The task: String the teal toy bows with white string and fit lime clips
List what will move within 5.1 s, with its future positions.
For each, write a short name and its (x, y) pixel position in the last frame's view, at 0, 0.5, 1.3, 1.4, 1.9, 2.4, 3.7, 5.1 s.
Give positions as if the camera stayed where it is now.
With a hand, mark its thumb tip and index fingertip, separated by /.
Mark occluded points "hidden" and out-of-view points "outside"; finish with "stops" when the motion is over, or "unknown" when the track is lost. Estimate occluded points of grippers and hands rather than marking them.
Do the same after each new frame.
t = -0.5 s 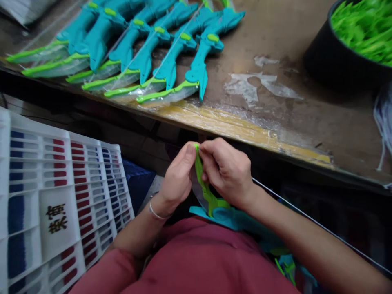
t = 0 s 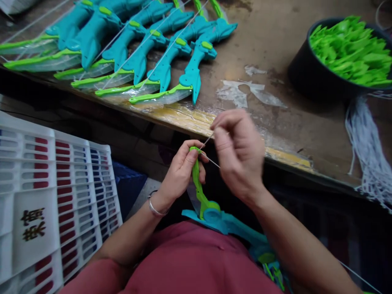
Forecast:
teal toy bow with lime limbs: (254, 241) (252, 256) (263, 263) (262, 252) (261, 221) (257, 210) (275, 230) (278, 236)
white bow string: (213, 163) (308, 249) (341, 275) (336, 258) (316, 210) (305, 199) (252, 183) (348, 241)
left hand: (199, 150)/(204, 148) (208, 163)/(207, 164) (220, 167)/(219, 170) (221, 164)/(221, 167) (222, 153)/(223, 157) (220, 148)/(222, 158) (238, 159)/(232, 161) (232, 159)/(231, 166)
right hand: (220, 130)/(215, 137) (215, 169)/(209, 175) (231, 164)/(228, 157) (228, 163)/(223, 164) (226, 153)/(222, 155) (225, 151)/(228, 145) (239, 157)/(238, 158) (237, 165)/(232, 157)

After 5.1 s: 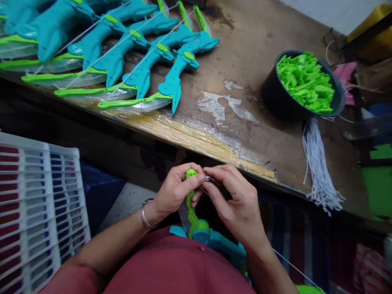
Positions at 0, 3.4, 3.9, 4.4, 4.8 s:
teal toy bow with lime limbs: (236, 253) hidden hidden outside outside
teal toy bow with lime limbs: hidden hidden hidden (246, 169) (236, 162)
white bow string: hidden hidden hidden (328, 106) (306, 109)
loose white string: hidden (309, 164) (311, 160) (311, 161) (302, 153)
right hand: (206, 182)/(202, 174) (299, 169)/(289, 163) (310, 160)/(303, 161) (312, 164)/(305, 163) (302, 161)/(296, 160)

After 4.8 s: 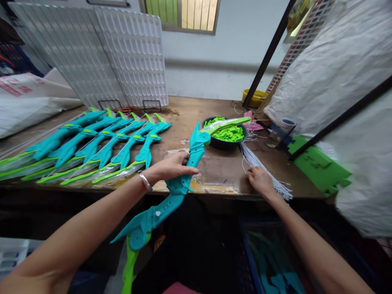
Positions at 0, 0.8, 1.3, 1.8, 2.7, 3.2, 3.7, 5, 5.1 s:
teal toy bow with lime limbs: (179, 184) (182, 183) (183, 197) (182, 207) (187, 222) stops
lime plastic clip: hidden hidden (216, 135) (217, 138) (197, 227) (194, 225) (192, 228) stops
left hand: (200, 171)/(194, 165) (182, 166)/(179, 169) (183, 179)/(186, 185) (181, 190)/(185, 193) (183, 215)/(179, 206) (182, 220)/(179, 210) (184, 222)/(183, 211) (182, 231)/(180, 210) (183, 234)/(180, 210)
right hand: (248, 171)/(246, 172) (215, 136)/(214, 135) (214, 134)/(215, 133) (217, 138)/(221, 138) (201, 229)/(201, 226) (195, 235)/(191, 226) (191, 235)/(191, 239) (191, 228)/(189, 225) (192, 227)/(190, 225)

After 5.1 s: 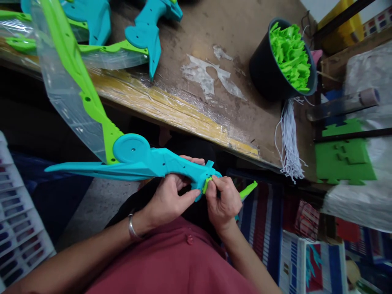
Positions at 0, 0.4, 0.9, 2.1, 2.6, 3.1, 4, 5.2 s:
teal toy bow with lime limbs: (202, 177) (201, 176) (202, 176) (204, 187) (209, 174) (211, 169) (215, 168) (217, 178)
lime plastic clip: hidden hidden hidden hidden hidden (285, 69) (224, 175) (217, 187)
left hand: (201, 190)/(199, 161) (200, 191)/(195, 156) (205, 191)/(193, 158) (201, 192)/(193, 154) (212, 178)/(204, 171) (213, 171)/(207, 167) (215, 177)/(213, 169) (205, 169)/(213, 164)
right hand: (210, 183)/(209, 181) (207, 195)/(209, 181) (202, 191)/(213, 165) (213, 186)/(210, 180) (302, 72)/(291, 71) (285, 68)/(287, 62) (228, 173)/(229, 174) (216, 206)/(221, 184)

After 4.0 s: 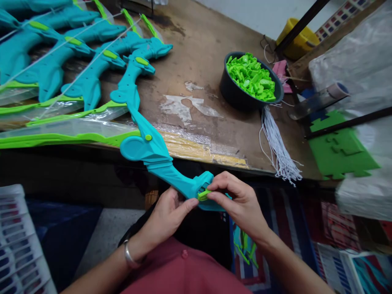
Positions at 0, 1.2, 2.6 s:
teal toy bow with lime limbs: (199, 188) (196, 199) (191, 240)
lime plastic clip: (204, 194) (197, 208) (189, 249)
left hand: (198, 197)/(198, 188) (182, 193)/(196, 185) (189, 223)/(201, 208)
right hand: (207, 192)/(208, 193) (195, 228)/(199, 204) (241, 136)/(241, 137)

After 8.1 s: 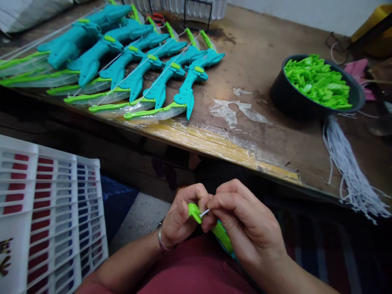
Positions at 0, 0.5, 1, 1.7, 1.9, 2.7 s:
teal toy bow with lime limbs: (225, 243) (223, 242) (223, 239) (279, 272) (277, 268) (284, 255)
white bow string: (205, 212) (201, 216) (217, 207) (240, 193) (325, 245) (314, 244)
left hand: (185, 200)/(201, 215) (190, 198)/(206, 214) (200, 179)/(214, 189) (219, 181)/(224, 181) (220, 180)/(222, 183) (219, 191)/(224, 192)
right hand: (217, 206)/(205, 218) (215, 211)/(202, 217) (217, 200)/(207, 196) (251, 156)/(246, 161) (238, 180)/(233, 186) (229, 195)/(221, 193)

